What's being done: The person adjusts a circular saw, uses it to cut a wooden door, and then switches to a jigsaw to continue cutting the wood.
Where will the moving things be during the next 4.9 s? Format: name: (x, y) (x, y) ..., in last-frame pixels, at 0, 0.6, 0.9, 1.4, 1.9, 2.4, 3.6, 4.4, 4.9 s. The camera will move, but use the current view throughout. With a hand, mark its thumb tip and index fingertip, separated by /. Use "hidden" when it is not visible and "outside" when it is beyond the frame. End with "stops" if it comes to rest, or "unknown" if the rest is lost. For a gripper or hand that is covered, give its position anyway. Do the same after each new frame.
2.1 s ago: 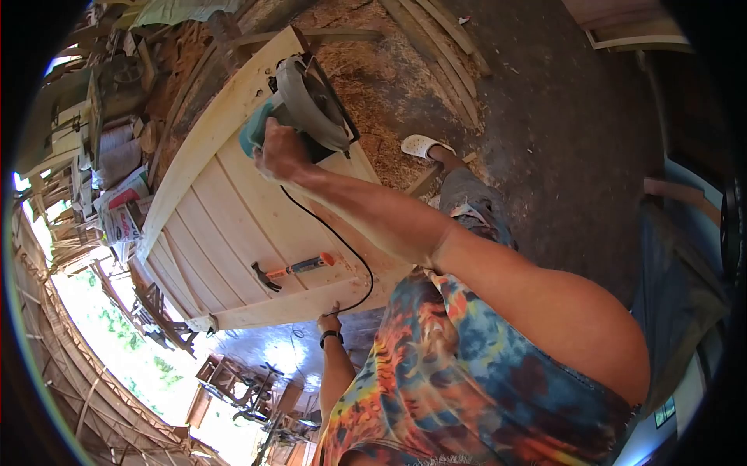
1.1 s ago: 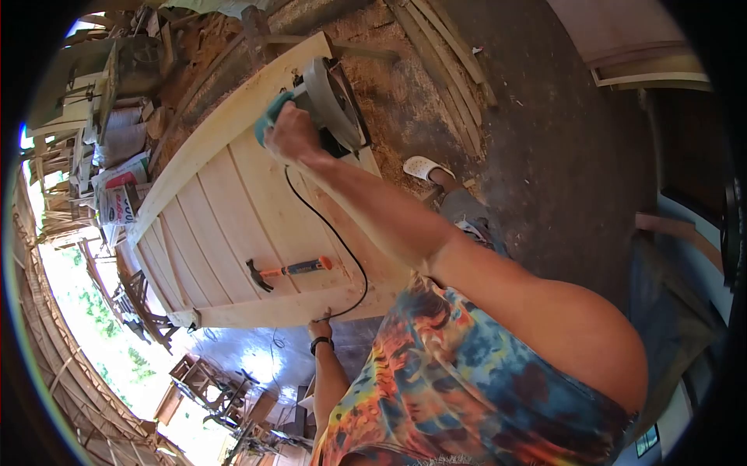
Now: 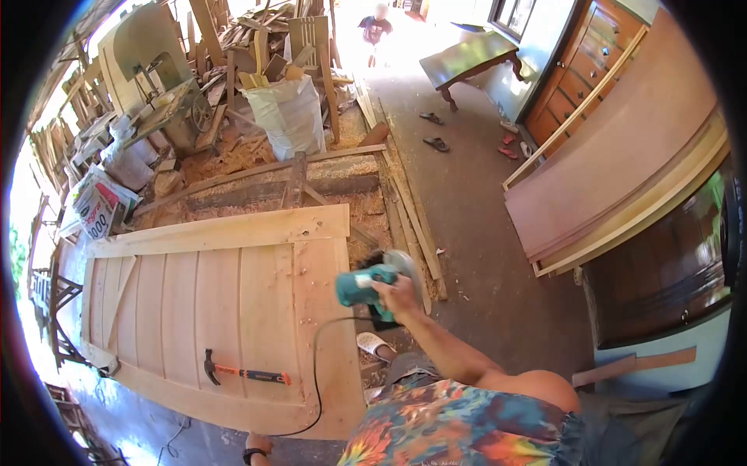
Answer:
teal circular saw: (376, 285) (430, 289) (429, 280) (401, 265) (325, 253) (312, 260) (313, 249) (342, 265) (344, 265)
left hand: (273, 437)/(260, 428) (366, 312)/(355, 288) (348, 276)/(339, 252) (223, 297)/(207, 297) (221, 303)/(204, 305) (223, 299)/(203, 307) (221, 303)/(203, 308) (217, 292)/(210, 302) (220, 292)/(219, 301)
right hand: (372, 283)/(375, 282) (429, 282)/(431, 285) (425, 276)/(429, 279) (402, 263)/(404, 266) (325, 258)/(328, 261) (307, 272)/(314, 268) (306, 268)/(317, 257) (315, 261)/(323, 254) (319, 265)/(325, 257)

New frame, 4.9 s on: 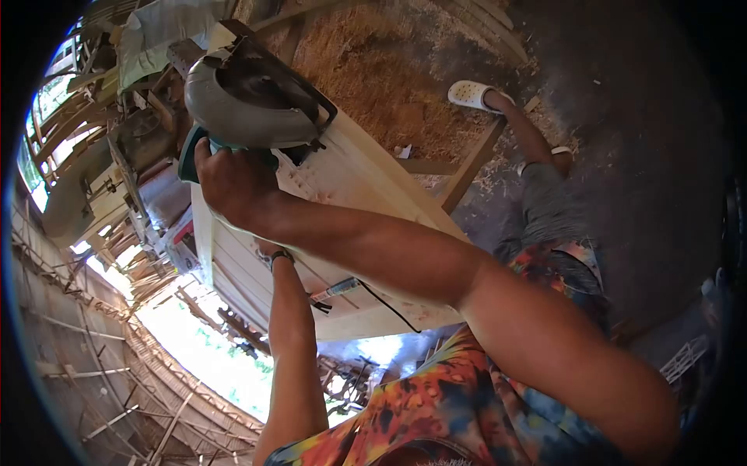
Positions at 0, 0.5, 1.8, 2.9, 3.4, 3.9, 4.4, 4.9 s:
teal circular saw: (251, 107) (196, 160) (203, 146) (195, 138) (192, 135) (189, 130) (186, 123) (182, 117)
left hand: (251, 231)/(265, 231) (267, 228)/(267, 243) unknown
right hand: (211, 166)/(211, 142) (190, 177)/(204, 156) (196, 163)/(206, 159) (190, 158)/(199, 154) (189, 155)/(196, 152) (191, 152)/(191, 140) (188, 148)/(188, 138) (183, 141)/(183, 130)

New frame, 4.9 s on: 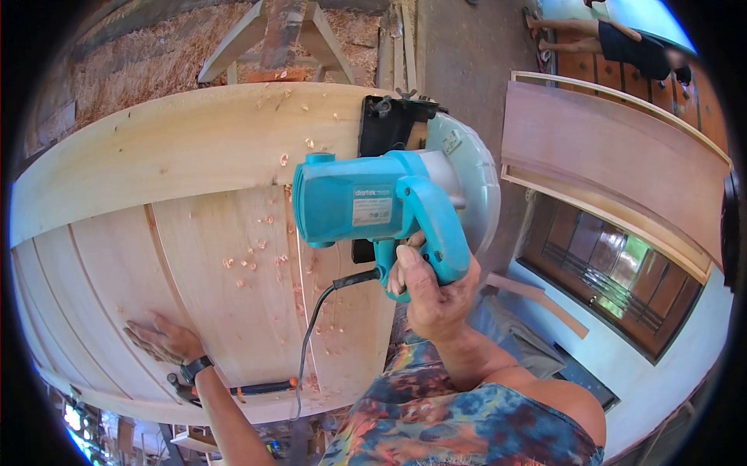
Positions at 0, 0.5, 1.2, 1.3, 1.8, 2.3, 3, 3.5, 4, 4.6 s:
teal circular saw: (397, 196) (395, 179) (401, 156) (402, 154) (401, 138) (396, 119) (524, 188) (499, 410) outside outside
right hand: (401, 254)/(409, 236) (402, 238)/(409, 223) (403, 220)/(414, 204) (403, 219)/(414, 201) (406, 198)/(416, 185) (415, 161)/(418, 155) (555, 192)/(552, 185) (524, 419)/(523, 413) outside outside

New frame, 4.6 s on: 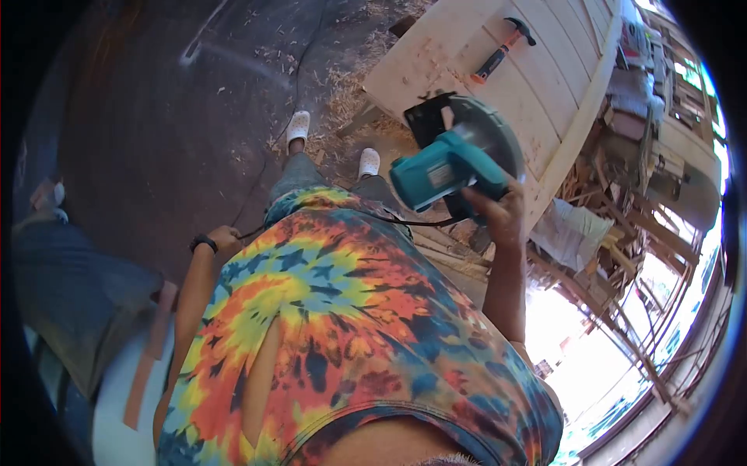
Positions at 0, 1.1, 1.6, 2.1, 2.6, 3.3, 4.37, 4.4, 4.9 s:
teal circular saw: (455, 157) (436, 176) (445, 174) (441, 172) (439, 169) (436, 180) (442, 161) stops
left hand: (243, 244)/(240, 242) (423, 207)/(408, 192) (420, 210)/(410, 198) (421, 217)/(407, 201) (423, 213)/(409, 201) (425, 209)/(400, 194) (434, 190)/(406, 172) (434, 190)/(406, 172) (430, 185)/(401, 168)
right hand: (468, 189)/(471, 176) (445, 205)/(445, 189) (452, 208)/(451, 198) (455, 214)/(453, 200) (454, 216)/(452, 198) (448, 199)/(451, 189) (460, 176)/(463, 175) (459, 176)/(462, 175) (458, 170)/(459, 172)

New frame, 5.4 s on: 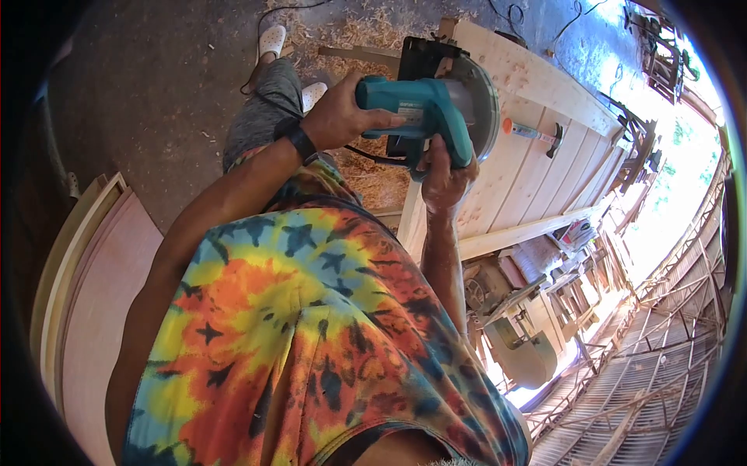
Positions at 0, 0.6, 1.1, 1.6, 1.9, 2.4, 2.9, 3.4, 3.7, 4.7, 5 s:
teal circular saw: (432, 106) (433, 99) (434, 94) (435, 88) (436, 87) (440, 91) (442, 88) (446, 90) (446, 86) (449, 75) (448, 71)
left hand: (395, 122)/(376, 82) (396, 116)/(376, 77) (394, 110)/(377, 72) (395, 106)/(379, 71) (393, 104)/(379, 68) (404, 109)/(387, 70) (403, 105)/(391, 64) (406, 104)/(390, 64) (409, 104)/(390, 64) (408, 91)/(390, 55) (407, 88)/(390, 51)
right hand: (436, 138)/(435, 143) (438, 131)/(437, 136) (439, 124)/(439, 127) (440, 121)/(441, 122) (440, 119)/(441, 119) (445, 126)/(444, 126) (447, 121)/(447, 122) (451, 120)/(451, 119) (452, 119)/(451, 119) (458, 108)/(453, 105) (459, 106)/(453, 105)

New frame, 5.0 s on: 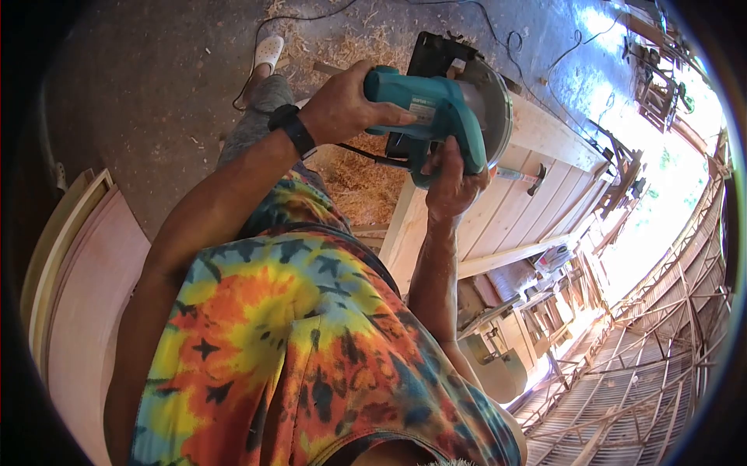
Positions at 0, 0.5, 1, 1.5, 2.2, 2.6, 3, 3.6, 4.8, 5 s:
teal circular saw: (444, 105) (444, 108) (444, 107) (448, 98) (461, 59) (482, 33) (566, 91) (479, 290) (423, 327) (439, 324)
left hand: (403, 119)/(390, 78) (405, 118)/(387, 75) (404, 120)/(387, 75) (407, 109)/(392, 68) (434, 53)/(421, 29) (463, 14)/(451, 1) (581, 59)/(542, 28) (445, 72)/(424, 78) (422, 106)/(421, 105) (428, 92)/(428, 93)
right hand: (450, 140)/(444, 139) (454, 139)/(441, 142) (451, 141)/(445, 141) (454, 131)/(450, 130) (482, 77)/(465, 88) (507, 40)/(486, 51) (586, 112)/(589, 97) (486, 311)/(485, 308) (434, 346)/(427, 349) (449, 343)/(443, 346)

